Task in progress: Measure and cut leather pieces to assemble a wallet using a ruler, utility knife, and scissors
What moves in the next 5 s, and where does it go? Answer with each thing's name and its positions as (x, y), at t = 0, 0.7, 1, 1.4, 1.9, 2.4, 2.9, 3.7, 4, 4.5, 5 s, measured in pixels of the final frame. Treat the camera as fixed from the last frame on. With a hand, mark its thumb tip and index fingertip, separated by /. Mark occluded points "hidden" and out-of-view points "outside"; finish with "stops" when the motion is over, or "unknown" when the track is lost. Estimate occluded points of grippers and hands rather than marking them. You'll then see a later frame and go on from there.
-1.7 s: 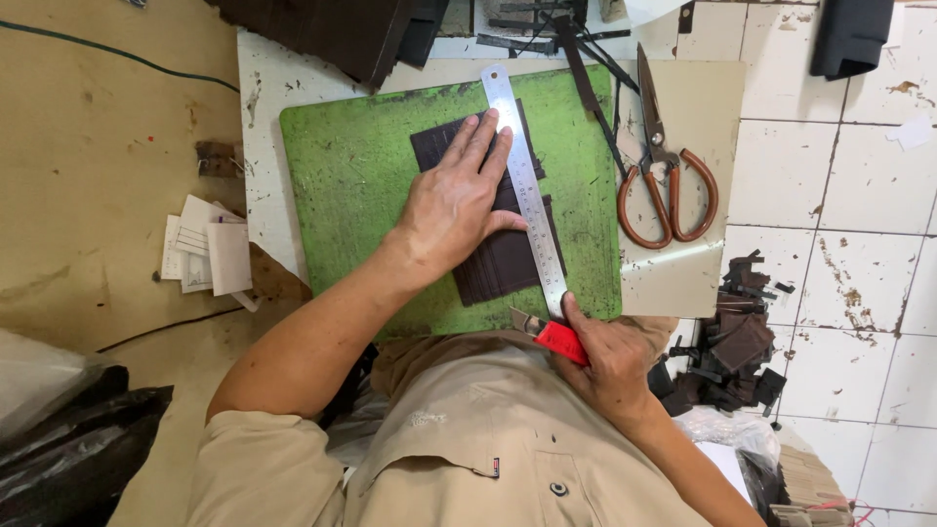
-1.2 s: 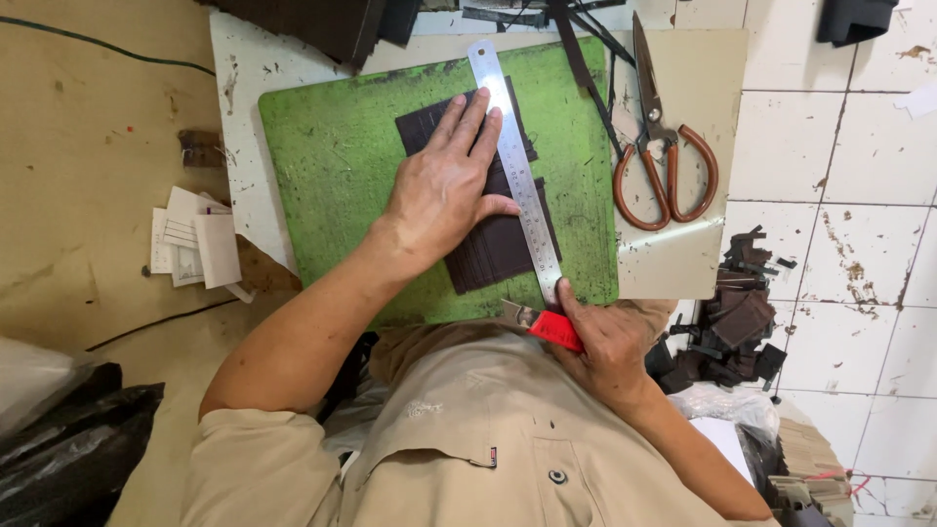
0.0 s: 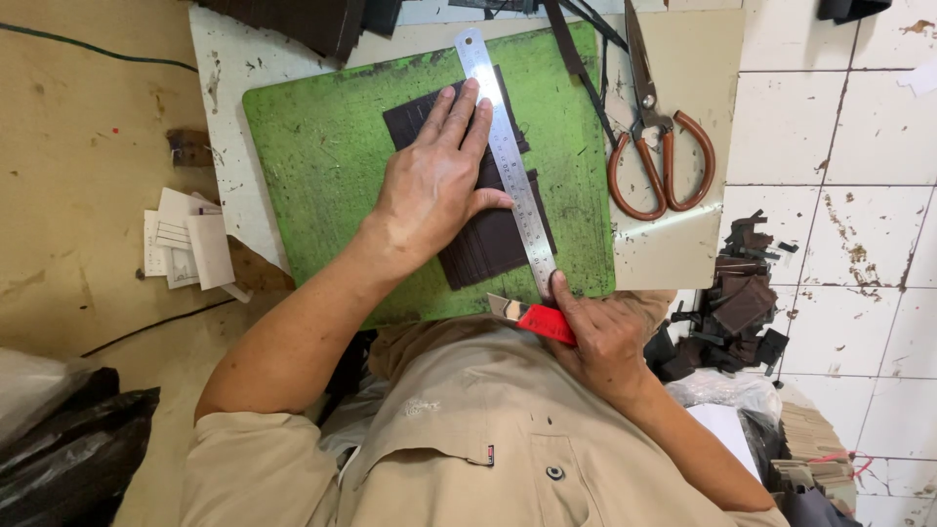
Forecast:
steel ruler: (509, 168) (506, 185) (502, 188) (502, 188) (504, 182) (507, 189) (503, 186) (504, 192) (505, 196) (502, 185) (501, 185)
red utility knife: (540, 319) (540, 156) (509, 116) (498, 115) (523, 194) (532, 146) (497, 116) (533, 195) (559, 191) (537, 222) (535, 232)
thin leather offcut strip: hidden hidden hidden hidden hidden hidden hidden (501, 113) (519, 102) (519, 89) (519, 89)
left hand: (508, 204)/(482, 101) (516, 210)/(484, 111) (512, 212)/(484, 116) (511, 212)/(484, 115) (519, 208)/(480, 113) (518, 207)/(482, 116) (515, 211)/(482, 113) (518, 209)/(481, 117) stops
right hand: (551, 322)/(559, 270) (539, 200)/(555, 128) (516, 164)/(517, 88) (506, 167)/(499, 92) (537, 253)/(531, 189) (542, 198)/(540, 125) (508, 163)/(495, 91) (554, 243)/(545, 174) (561, 234)/(566, 165) (545, 271)/(547, 212) (543, 288)/(542, 225)

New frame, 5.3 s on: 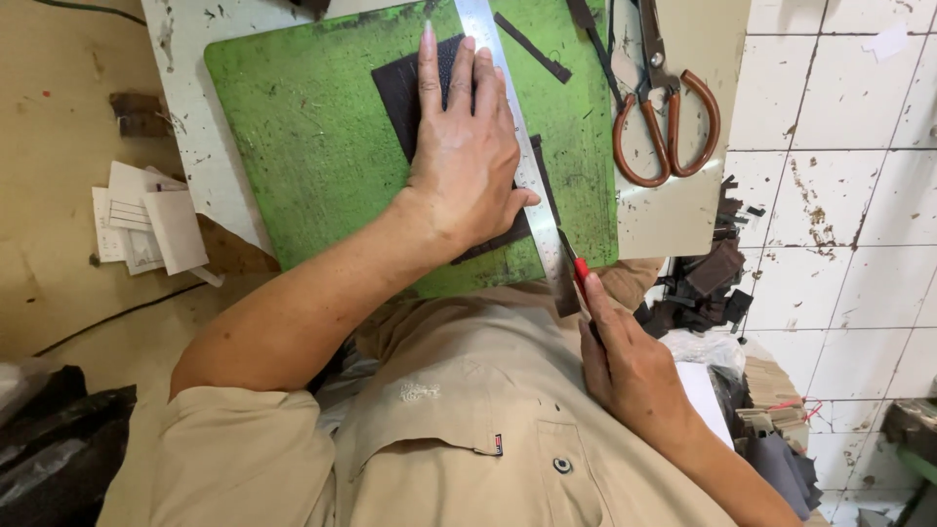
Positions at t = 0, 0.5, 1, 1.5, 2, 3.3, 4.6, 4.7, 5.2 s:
dark brown leather wallet: (454, 146) (455, 151) (454, 151) (453, 151) (467, 156) (430, 197) (452, 187) (456, 200) (444, 194)
steel ruler: (520, 149) (517, 155) (517, 153) (516, 154) (532, 165) (621, 147) (623, 146) (622, 147) (539, 189)
red utility knife: (581, 275) (566, 202) (553, 192) (565, 222) (620, 275) (574, 116) (657, 273) (663, 285) (590, 328)
left hand: (533, 191)/(492, 73) (530, 191)/(494, 82) (528, 190)/(491, 81) (532, 190)/(495, 79) (502, 146)/(426, 43) (365, 185)/(346, 158) (448, 157)/(437, 127) (460, 164)/(454, 139) (470, 153)/(458, 106)
right hand: (585, 327)/(591, 272) (569, 254)/(580, 192) (562, 248)/(566, 184) (573, 279)/(577, 211) (586, 295)/(628, 249) (514, 187)/(532, 143) (605, 285)/(650, 230) (610, 289)/(653, 235) (566, 323)/(581, 275)

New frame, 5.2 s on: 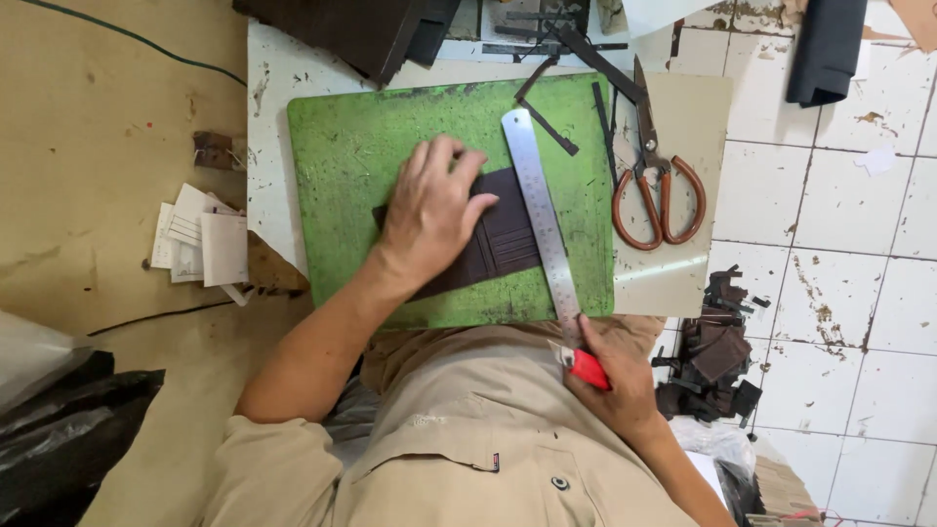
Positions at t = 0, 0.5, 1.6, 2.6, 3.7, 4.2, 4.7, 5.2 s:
red utility knife: (586, 366) (587, 356) (584, 353) (582, 352) (579, 347) (601, 332) (552, 196) (534, 185)
left hand: (490, 204)/(484, 165) (549, 249)/(529, 180) (549, 249)/(530, 178) (549, 251)/(530, 180) (554, 261)/(526, 178) (553, 263)/(525, 180) (542, 260)/(518, 183) (535, 258)/(515, 178)
right hand: (564, 361)/(579, 315) (566, 359)/(579, 316) (567, 360)/(578, 314) (571, 357)/(578, 315) (568, 353)/(574, 308) (578, 338)/(589, 303) (555, 246)/(565, 186) (542, 242)/(543, 178)

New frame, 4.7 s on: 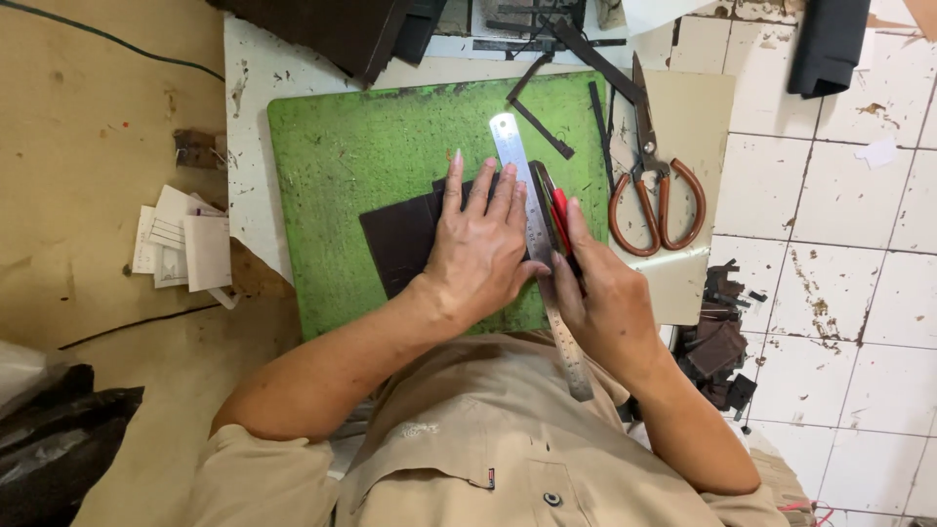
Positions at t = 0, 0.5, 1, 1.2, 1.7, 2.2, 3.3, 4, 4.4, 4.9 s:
dark brown leather wallet: (457, 231) (451, 229) (455, 229) (456, 229) (452, 231) (451, 228) (464, 258) (498, 237) (454, 186) (507, 193)
steel ruler: (540, 256) (531, 247) (531, 245) (538, 251) (533, 254) (528, 245) (575, 120) stops
red utility knife: (559, 215) (539, 201) (572, 304) (600, 284) (542, 207) (573, 309) (564, 267) (611, 270) stops
scissors with brown handles: (651, 167) (651, 167) (651, 167) (651, 167) (651, 167) (651, 167) (651, 167) (651, 167) (660, 160) (606, 269)
left hand: (545, 269)/(520, 188) (538, 266)/(517, 183) (543, 264)/(515, 180) (543, 264)/(515, 181) (537, 266)/(516, 185) (541, 261)/(510, 177) (463, 231)/(458, 217) (555, 328)/(576, 324) (499, 219)/(489, 184) (531, 230)/(525, 193)
right hand: (560, 258)/(571, 196) (545, 252)/(547, 187) (580, 360)/(587, 302) (596, 335)/(605, 274) (546, 252)/(543, 186) (578, 357)/(579, 306) (546, 269)/(546, 226) (555, 253)/(569, 246) (654, 214)/(695, 165) (626, 316)/(591, 264)

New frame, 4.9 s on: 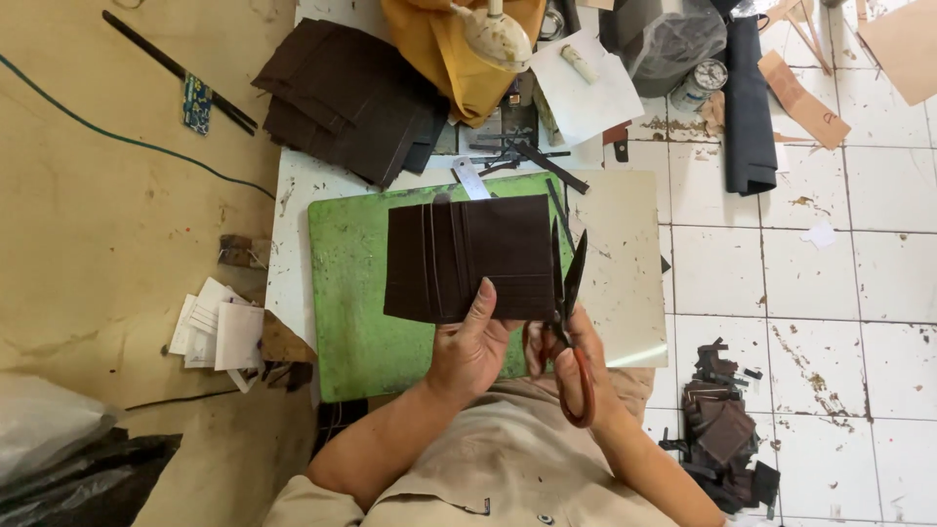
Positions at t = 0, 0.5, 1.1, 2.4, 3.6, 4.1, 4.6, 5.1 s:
dark brown leather wallet: (468, 259) (473, 268) (472, 273) (474, 287) (465, 304) (461, 304) stops
left hand: (490, 286)/(481, 257) (506, 288)/(500, 263) (515, 295)/(510, 271) (510, 316)/(506, 286) (497, 360)/(499, 330) (493, 364)/(497, 337) stops
right hand: (570, 345)/(542, 311) (566, 365)/(539, 344) (579, 370)/(535, 337) (588, 344)/(553, 335) (571, 360)/(556, 279) (574, 360)/(560, 289) (573, 361)/(550, 293) (568, 361)/(547, 332)

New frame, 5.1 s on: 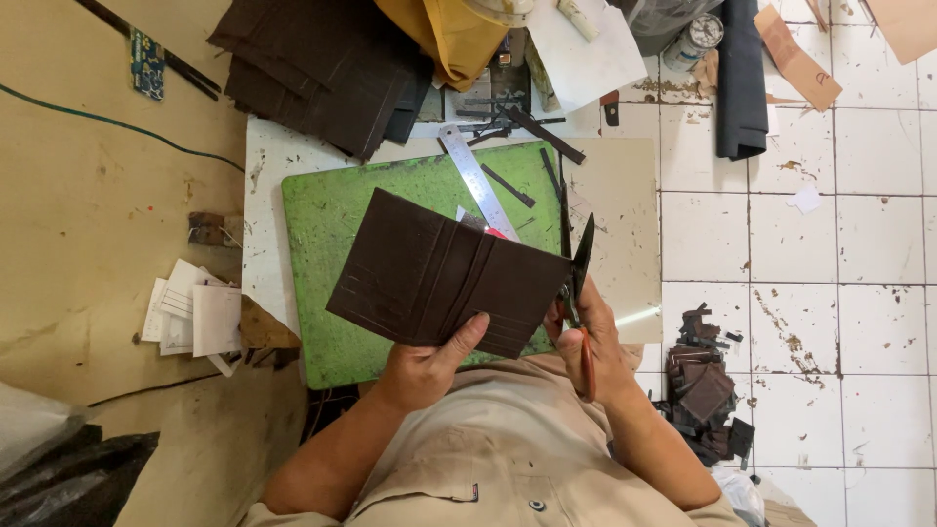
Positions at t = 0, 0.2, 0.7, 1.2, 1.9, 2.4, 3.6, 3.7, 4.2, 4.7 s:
dark brown leather wallet: (449, 275) (444, 271) (446, 263) (440, 259) (446, 235) (490, 294) (488, 295) (486, 296) (479, 297) (473, 296)
scissors with brown handles: (571, 300) (573, 300) (583, 303) (586, 307) (559, 281) (578, 281) (574, 283) (575, 283) (580, 290) (618, 258)
left hand: (480, 339)/(487, 316) (476, 330)/(484, 308) (469, 324)/(485, 306) (461, 322)/(477, 304) (427, 247)/(433, 224) (478, 303)/(483, 256) (477, 303)/(485, 257) (474, 305)/(484, 258) (455, 310)/(467, 258) (455, 303)/(470, 254)
right hand: (566, 340)/(542, 308) (569, 343)/(551, 320) (584, 354)/(555, 323) (591, 361)/(561, 325) (535, 289)/(532, 283) (580, 307)/(547, 245) (570, 317)/(540, 290) (568, 319)/(545, 299) (578, 331)/(558, 301) (585, 276)/(599, 245)

